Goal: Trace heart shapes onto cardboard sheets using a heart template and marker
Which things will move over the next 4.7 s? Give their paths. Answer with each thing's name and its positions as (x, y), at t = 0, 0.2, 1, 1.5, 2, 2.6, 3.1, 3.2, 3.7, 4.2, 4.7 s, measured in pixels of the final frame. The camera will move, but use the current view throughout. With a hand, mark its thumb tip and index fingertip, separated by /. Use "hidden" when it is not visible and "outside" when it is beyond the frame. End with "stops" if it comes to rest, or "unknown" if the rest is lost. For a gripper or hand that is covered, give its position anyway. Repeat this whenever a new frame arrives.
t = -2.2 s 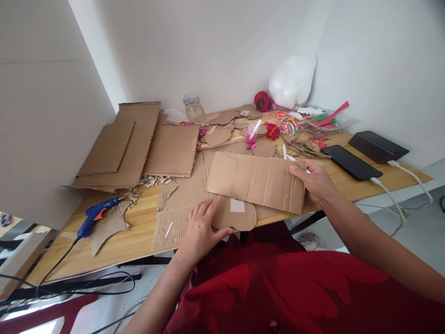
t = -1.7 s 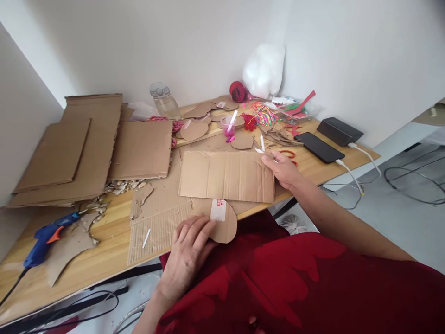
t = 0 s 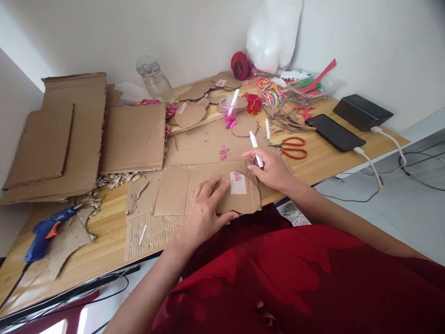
cardboard heart template: (234, 192) (233, 191) (234, 188) (231, 190) (231, 189) (229, 190) (226, 184) (226, 184) (226, 184) (225, 183) (195, 198)
white marker: (257, 149) (255, 148) (246, 158) (244, 163) (243, 165) (243, 168) (238, 160) (237, 160) (246, 158) (249, 164) (217, 177)
left hand: (236, 212)/(228, 183) (234, 209)/(227, 184) (232, 205)/(224, 182) (211, 191)/(216, 184) (160, 193)/(150, 178) (167, 210)/(158, 196) (149, 219)/(155, 225) (143, 219)/(146, 211) (175, 221)/(172, 207) (167, 224)/(159, 206) (170, 230)/(149, 207)
right hand: (251, 167)/(243, 158) (249, 166)/(241, 157) (240, 178)/(234, 169) (238, 188)/(233, 176) (238, 187)/(231, 176) (240, 186)/(231, 180) (235, 176)/(227, 171) (235, 177)/(228, 172) (238, 182)/(234, 166) (239, 195)/(238, 169) (212, 208)/(207, 186)

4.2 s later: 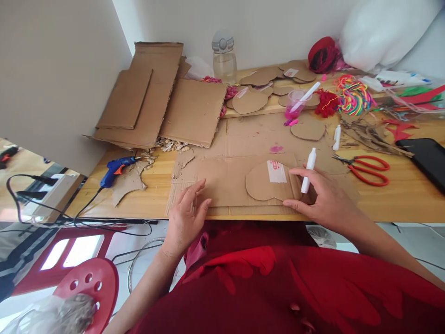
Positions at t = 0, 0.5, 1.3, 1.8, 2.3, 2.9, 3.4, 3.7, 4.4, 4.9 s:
cardboard heart template: (271, 182) (236, 185) (221, 186) (220, 186) (221, 187) (224, 186) (261, 186) (275, 182) stops
white marker: (309, 171) (267, 173) (253, 175) (254, 175) (290, 162) (331, 167) (328, 173) (329, 173) (319, 174) (320, 173)
left hand: (207, 199)/(205, 181) (208, 206)/(196, 179) (208, 205)/(199, 179) (204, 207)/(191, 179) (215, 207)/(202, 173) (222, 201)/(215, 164) (258, 199)/(256, 161) (275, 198)/(269, 162) (277, 203)/(272, 172) (278, 203)/(276, 176)
right hand: (284, 200)/(290, 172) (251, 201)/(253, 179) (240, 203)/(239, 182) (241, 201)/(239, 181) (270, 183)/(273, 164) (310, 179)/(311, 167) (310, 183)/(308, 173) (312, 184)/(310, 173) (303, 189)/(302, 176) (304, 188)/(303, 176)

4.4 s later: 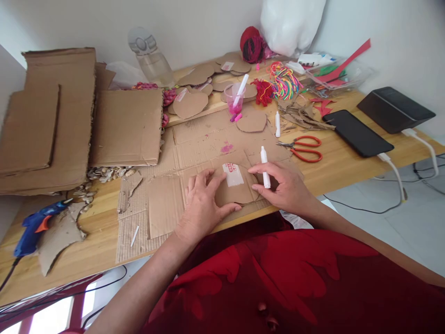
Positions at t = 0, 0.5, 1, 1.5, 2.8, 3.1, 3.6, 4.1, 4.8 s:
cardboard heart template: (232, 186) (231, 186) (233, 186) (233, 186) (209, 173) (207, 172) (229, 184) stops
white marker: (265, 167) (265, 166) (273, 165) (276, 164) (272, 166) (270, 168) (268, 167) (265, 169) (261, 166)
left hand: (237, 205)/(225, 175) (237, 205)/(230, 178) (236, 203)/(230, 179) (237, 204)/(230, 179) (208, 193)/(196, 171) (210, 188)/(197, 163) (229, 206)/(224, 177) (232, 208)/(229, 182) (232, 213)/(228, 182)
right hand: (255, 185)/(251, 173) (256, 184)/(251, 173) (264, 172)/(259, 171) (268, 169)/(262, 170) (264, 176)/(259, 174) (261, 179)/(257, 175) (258, 181)/(255, 175) (255, 185)/(251, 177) (252, 188)/(249, 182)

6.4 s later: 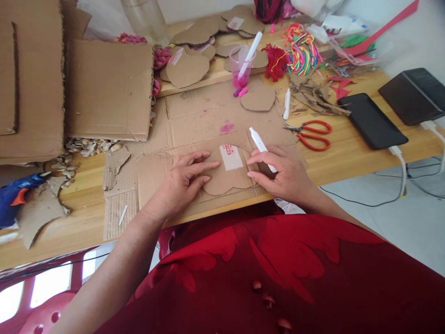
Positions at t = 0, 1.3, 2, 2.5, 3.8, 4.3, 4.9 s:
cardboard heart template: (228, 170) (233, 166) (234, 168) (232, 170) (225, 174) (220, 164) (193, 194)
white marker: (263, 150) (261, 151) (285, 150) (282, 153) (262, 157) (244, 155) (256, 154)
left hand: (208, 175)/(218, 164) (216, 180)/(236, 169) (219, 181)/(237, 170) (222, 176)/(246, 172) (228, 177)/(244, 172) (232, 187)/(246, 173) (233, 181)/(238, 169)
right hand: (251, 171)/(249, 167) (250, 172)/(249, 166) (274, 158)/(267, 158) (271, 159)/(264, 159) (243, 191)/(245, 167) (225, 193)/(230, 165) (246, 167)/(245, 157)

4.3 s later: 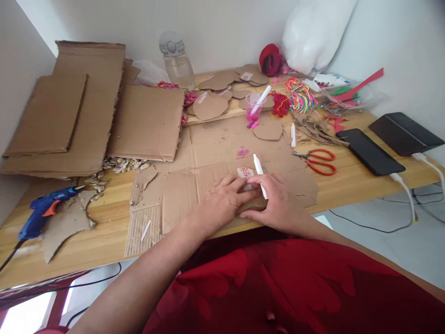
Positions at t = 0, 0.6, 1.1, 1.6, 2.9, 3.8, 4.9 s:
white marker: (261, 176) (274, 177) (229, 179) (214, 194) (214, 197) (222, 169) (218, 174)
left hand: (251, 206)/(263, 193) (252, 200)/(255, 189) (250, 199)/(255, 186) (249, 199)/(261, 183) unknown
right hand: (243, 212)/(249, 185) (265, 187)/(263, 178) (221, 179)/(228, 187) (209, 201)/(217, 200) (212, 202)/(217, 202) (216, 173)/(221, 173) (215, 175)/(221, 175)

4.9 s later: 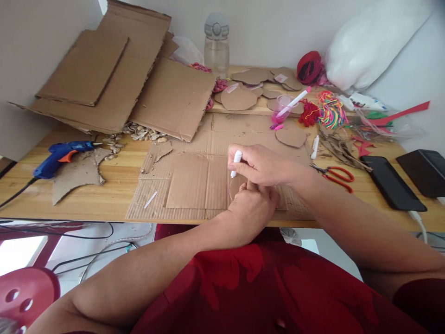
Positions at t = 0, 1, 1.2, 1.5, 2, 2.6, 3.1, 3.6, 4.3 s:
white marker: (236, 163) (252, 153) (262, 150) (263, 150) (267, 152) (276, 153) (267, 153) (293, 162) (288, 160)
right hand: (233, 163)/(238, 165) (249, 152)/(253, 156) (256, 149)/(260, 152) (256, 149)/(260, 153) (263, 149)/(268, 153) (271, 150)/(275, 155) (265, 149)/(268, 153) (284, 157)/(292, 163) (282, 157)/(288, 161)

